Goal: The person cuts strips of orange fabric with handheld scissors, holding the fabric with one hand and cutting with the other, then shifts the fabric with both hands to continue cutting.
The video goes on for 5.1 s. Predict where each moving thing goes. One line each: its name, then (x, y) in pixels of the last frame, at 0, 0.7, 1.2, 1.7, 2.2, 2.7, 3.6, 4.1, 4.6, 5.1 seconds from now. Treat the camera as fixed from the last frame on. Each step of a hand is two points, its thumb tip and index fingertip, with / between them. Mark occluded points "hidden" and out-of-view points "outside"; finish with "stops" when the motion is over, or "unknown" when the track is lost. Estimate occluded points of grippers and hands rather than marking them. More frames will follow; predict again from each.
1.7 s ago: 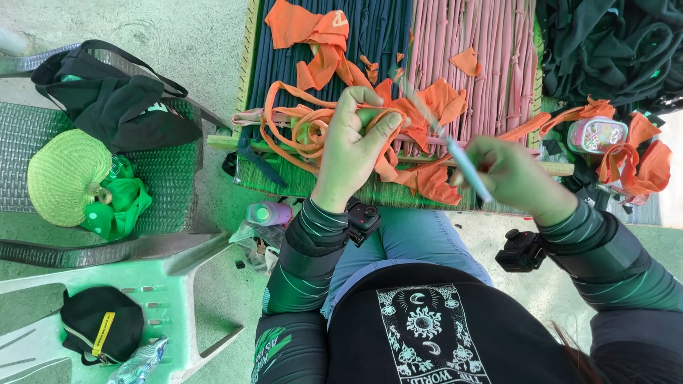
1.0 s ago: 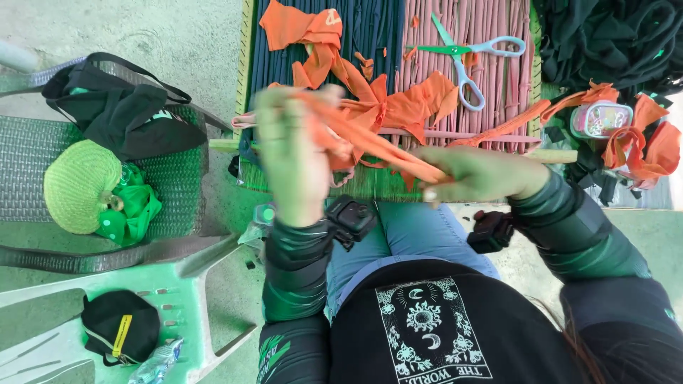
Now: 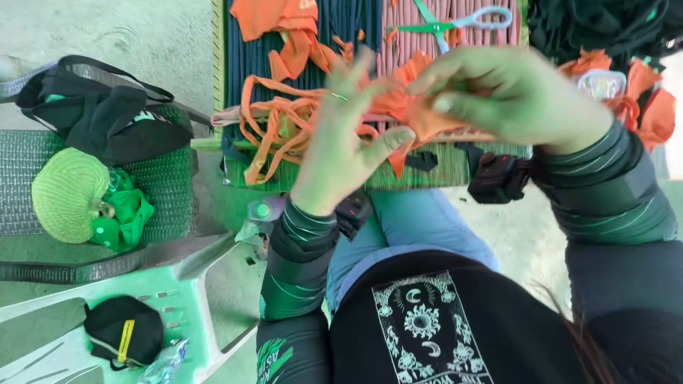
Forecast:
scissors with pale blue handles: (443, 28) (443, 28) (443, 28) (443, 28) (443, 28) (443, 28) (443, 28) (443, 28) (414, 35) outside
long orange fabric strip: (331, 119) (358, 122) (355, 127) (345, 117) (325, 115) (331, 122) (302, 126) (301, 126) (306, 133) (302, 135)
orange fabric piece with white lettering: (286, 27) (286, 27) (286, 27) (286, 27) (286, 27) (286, 27) hidden hidden (387, 74) (378, 66)
small orange fabric scrap: (411, 73) (411, 73) (411, 73) (411, 92) (411, 101) (457, 19) (380, 91) (380, 91) hidden hidden
left hand: (404, 127)/(378, 82) (338, 133)/(333, 122) (415, 159)/(405, 138) (389, 136)/(382, 123) (334, 121)/(331, 118) (341, 129)/(321, 117) (301, 155)/(289, 133) (307, 149)/(308, 135) (326, 147)/(308, 121) (334, 142)/(317, 114)
right hand: (440, 106)/(417, 94) (505, 65)/(496, 54) (446, 127)/(423, 101) (409, 96)/(390, 72) (445, 89)/(433, 84) (486, 36)/(489, 33) unknown

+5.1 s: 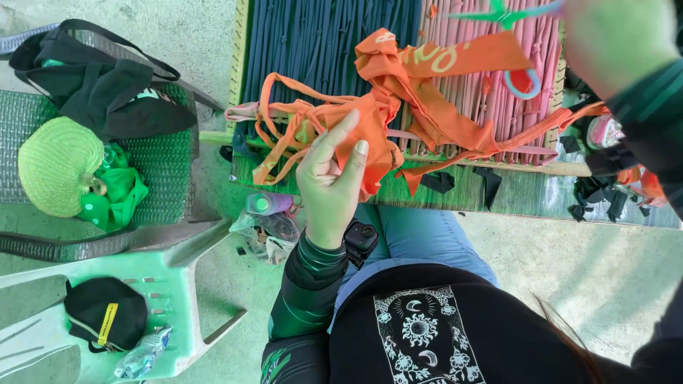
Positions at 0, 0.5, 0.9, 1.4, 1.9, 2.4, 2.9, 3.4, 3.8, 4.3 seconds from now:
scissors with pale blue handles: (510, 19) (504, 53) (498, 87) (488, 146) (443, 145) (419, 175) (433, 173) (435, 161) (435, 164) (441, 163)
long orange fabric strip: (333, 137) (339, 126) (351, 129) (326, 122) (324, 120) (327, 123) (334, 129) (340, 127) (337, 131) (338, 134)
orange fabric piece with white lettering: (427, 73) (430, 79) (433, 86) stops
left hand: (367, 147)/(353, 116) (386, 141)/(372, 102) (400, 149)/(399, 115) (364, 137)/(317, 85) (365, 131)/(322, 74) (375, 131)/(330, 73) (399, 140)/(354, 69) (412, 144)/(366, 70) (393, 115)/(324, 62) (407, 130)/(350, 64)

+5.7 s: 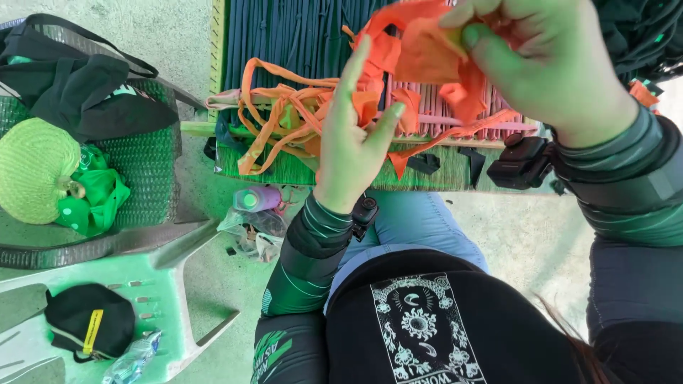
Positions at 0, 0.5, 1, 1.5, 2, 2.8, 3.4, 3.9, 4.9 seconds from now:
scissors with pale blue handles: hidden (496, 43) (496, 43) (496, 43) (496, 43) (512, 39) (541, 92) (529, 63) (454, 156)
long orange fabric strip: (315, 115) (314, 113) (330, 110) (344, 107) (337, 114) (328, 116) (354, 113) (361, 129) (345, 120)
orange fabric piece with white lettering: (427, 48) (490, 110) (412, 14) (422, 42) stops
left hand: (404, 108)/(373, 54) (436, 111)/(421, 59) (353, 95)/(358, 85) (344, 99)/(323, 86) (412, 123)/(404, 109) (371, 125)/(372, 103) (416, 112)/(410, 116) (421, 182)/(406, 175) (399, 86)/(387, 99)
right hand: (465, 37)/(452, 37) (612, 75)/(604, 65) (447, 52)/(433, 21) (442, 102)/(435, 89) (511, 45)/(516, 44) (551, 58)/(559, 60) (510, 154)/(496, 121) (461, 131)/(475, 93) (460, 212)/(455, 173)

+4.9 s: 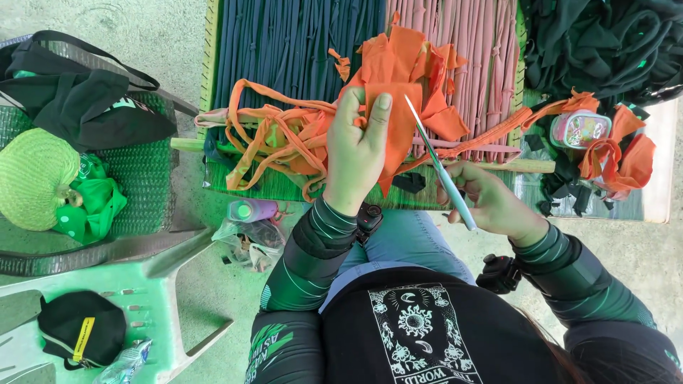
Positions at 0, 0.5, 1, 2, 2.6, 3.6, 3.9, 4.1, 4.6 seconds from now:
scissors with pale blue handles: (439, 165) (436, 162) (434, 162) (442, 148) (455, 152) (461, 159) (463, 158) (462, 155) (499, 76)
long orange fabric strip: (336, 130) (337, 129) (333, 127) (336, 134) (322, 136) stops
left hand: (388, 100)/(377, 111) (397, 112)/(392, 91) (388, 108)/(384, 81) (413, 116)/(401, 75) (406, 115)/(408, 97) (410, 110)/(411, 106) (414, 106)/(414, 109) (416, 105)/(416, 106) (399, 106)/(397, 99)
right hand: (448, 221)/(442, 184) (440, 208)/(437, 183) (437, 203)/(441, 191) (443, 191)/(444, 186) (461, 197)/(460, 178) (468, 202)/(465, 184) (472, 201)/(471, 185) (470, 198)/(473, 188) (510, 115)/(541, 88)

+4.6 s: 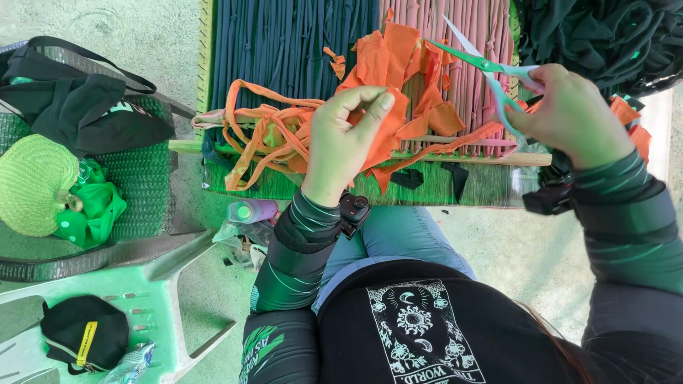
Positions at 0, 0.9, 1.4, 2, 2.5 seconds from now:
scissors with pale blue handles: (493, 69) (476, 64) stops
long orange fabric strip: (318, 133) (322, 130) (308, 126) stops
left hand: (392, 102)/(390, 95) (387, 124)/(390, 119) (393, 131)/(395, 122) (389, 128)/(391, 124) (396, 127)/(396, 123)
right hand: (506, 108)/(535, 80) (414, 120)/(422, 109) (405, 127)/(412, 120) (401, 126)/(412, 120) (408, 124)/(415, 118)

